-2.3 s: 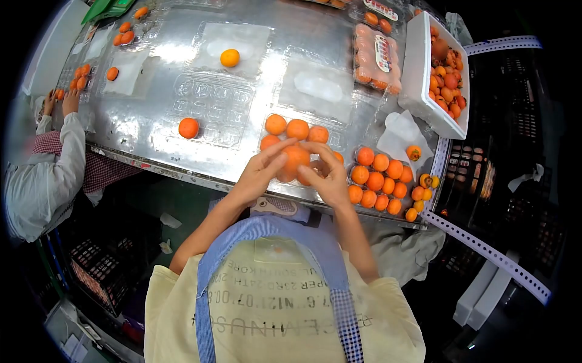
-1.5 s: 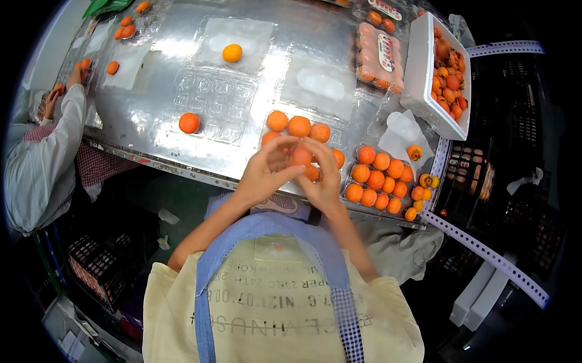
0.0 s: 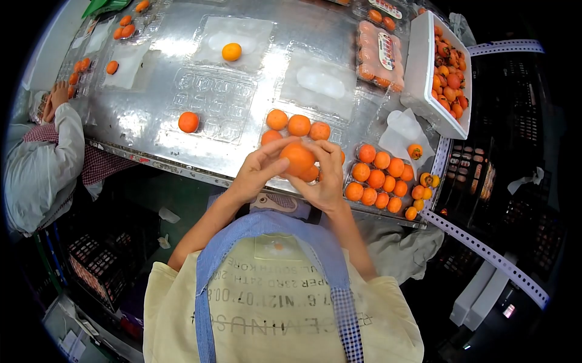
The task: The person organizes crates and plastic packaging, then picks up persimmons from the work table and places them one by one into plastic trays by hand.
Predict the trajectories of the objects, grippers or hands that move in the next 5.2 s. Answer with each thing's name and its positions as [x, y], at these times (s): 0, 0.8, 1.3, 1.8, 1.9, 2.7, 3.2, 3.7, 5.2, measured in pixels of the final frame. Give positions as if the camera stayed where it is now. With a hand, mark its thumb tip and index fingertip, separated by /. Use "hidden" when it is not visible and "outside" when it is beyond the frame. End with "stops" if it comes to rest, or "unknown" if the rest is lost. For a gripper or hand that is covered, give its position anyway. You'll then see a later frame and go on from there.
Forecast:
large orange persimmon: [296, 159] [273, 150] [263, 149] [286, 164] [289, 164] [294, 160] [291, 160] [279, 168] [289, 165]
left hand: [289, 164]/[296, 139] [261, 141]/[284, 137] [242, 132]/[278, 138] [282, 152]/[286, 145] [281, 150]/[287, 143] [290, 152]/[309, 153] [276, 142]/[301, 145] [266, 134]/[303, 159] [274, 138]/[306, 149]
right hand: [289, 172]/[306, 144] [305, 169]/[311, 142] [297, 167]/[302, 144] [277, 179]/[283, 144] [279, 177]/[287, 144] [285, 178]/[303, 142] [320, 159]/[330, 137] [317, 155]/[321, 143] [280, 187]/[286, 146]

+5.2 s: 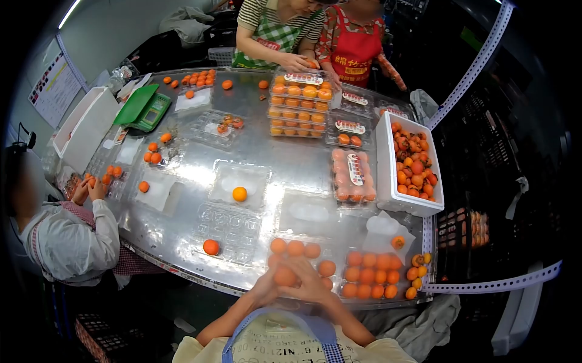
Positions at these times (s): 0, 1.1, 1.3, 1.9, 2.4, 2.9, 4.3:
left hand: [274, 258]/[298, 263] [282, 267]/[291, 265] [282, 266]/[291, 266] [274, 259]/[291, 266] [277, 262]/[290, 263] [283, 265]/[292, 263] [273, 271]/[291, 262]
right hand: [281, 289]/[282, 262] [290, 281]/[293, 255] [292, 282]/[294, 256] [293, 282]/[294, 264] [285, 290]/[284, 267] [285, 282]/[291, 261] [429, 360]/outside

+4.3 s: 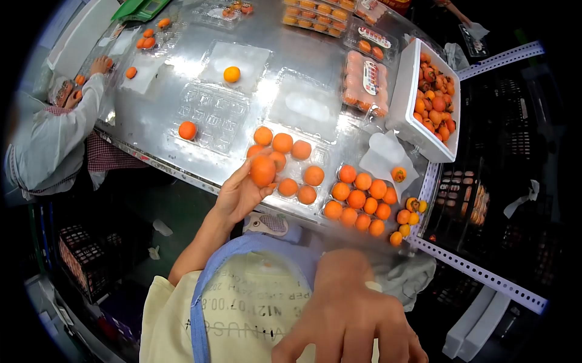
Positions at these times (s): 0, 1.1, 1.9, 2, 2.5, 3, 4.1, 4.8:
large orange persimmon: [263, 171] [273, 198] [211, 156] [212, 152] [222, 132] [226, 134] [429, 110] hidden
left hand: [244, 157]/[271, 151] [258, 176]/[288, 185] [205, 153]/[219, 144] [206, 151]/[219, 140] [219, 144]/[221, 121] [223, 145]/[225, 118] [224, 140]/[229, 126] [221, 138]/[227, 130]
right hand: [433, 361]/outside [318, 273]/[313, 242] [207, 172]/[216, 140] [208, 167]/[217, 136] [219, 142]/[236, 122] [224, 138]/[233, 126] [437, 109]/[429, 115] [296, 157]/[302, 136]

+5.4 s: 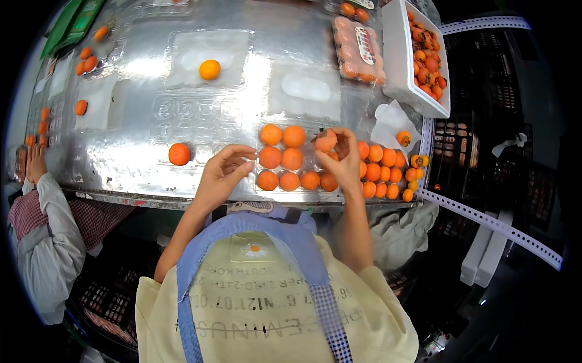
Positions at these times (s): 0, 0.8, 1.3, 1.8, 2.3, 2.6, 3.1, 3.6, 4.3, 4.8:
orange persimmon: [326, 141] [239, 141] [84, 163] [116, 139] [220, 168] hidden hidden hidden [222, 165] [235, 171]
left hand: [251, 167]/[254, 152] [219, 136]/[240, 123] [71, 174]/[71, 158] [99, 145]/[108, 124] [261, 134]/[267, 123] [277, 145]/[283, 131] [245, 168]/[253, 147] [224, 167]/[240, 144] [205, 144]/[236, 154] [216, 144]/[248, 166]
right hand: [316, 154]/[331, 131] [257, 170]/[268, 135] [252, 162]/[251, 151] [247, 162]/[243, 152] [236, 195]/[232, 158] [238, 216]/[233, 190] [250, 202]/[252, 179] [243, 187]/[252, 154] [244, 177]/[251, 159] [237, 188]/[244, 155]

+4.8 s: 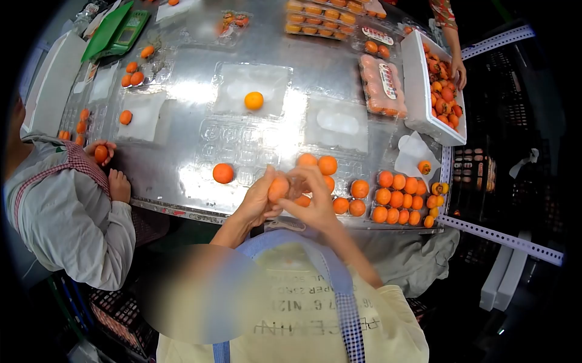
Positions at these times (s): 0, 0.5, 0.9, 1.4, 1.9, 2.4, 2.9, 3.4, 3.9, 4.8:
orange persimmon: [278, 189] [273, 187] [272, 187] [290, 181] [312, 165] [334, 156] [364, 205] [392, 269] [397, 255] hidden
left hand: [264, 163]/[290, 184] [265, 158]/[291, 181] [268, 163]/[299, 177] [274, 166]/[305, 171] [287, 166]/[316, 178] [339, 203]/[339, 172] [367, 265]/[375, 242] [380, 309]/[388, 302] [385, 294]/[387, 287] [402, 300]/[397, 304]
right hand: [281, 201]/[289, 174] [284, 196]/[287, 175] [284, 193]/[286, 176] [283, 196]/[293, 163] [311, 166]/[307, 156] [345, 155]/[323, 151] [372, 206]/[352, 200] [399, 271]/[392, 262] [408, 254]/[404, 248] [395, 311]/[395, 306]

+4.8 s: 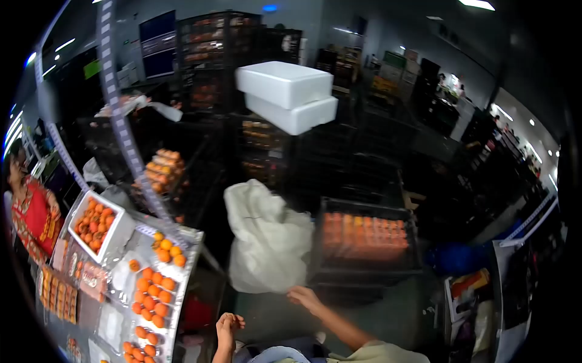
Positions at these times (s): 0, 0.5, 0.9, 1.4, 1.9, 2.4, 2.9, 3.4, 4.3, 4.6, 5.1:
left hand: [230, 315]/[235, 321] [380, 271]/[382, 276] [413, 254]/[410, 251] [457, 235]/[458, 229] [529, 235]/[530, 232] [528, 231]/[529, 229] [519, 214]/[521, 212] [512, 199]/[513, 195] [421, 277]/[417, 278] [408, 322]/[407, 321] [407, 283]/[404, 284]
right hand: [289, 291]/[285, 289] [401, 287]/[398, 286] [436, 274]/[433, 274] [446, 272]/[442, 272] [442, 269]/[439, 269] [449, 267]/[447, 269] [449, 250]/[447, 251] [448, 231]/[448, 232] [427, 244]/[425, 246] [435, 243]/[434, 245] [432, 242]/[430, 244]

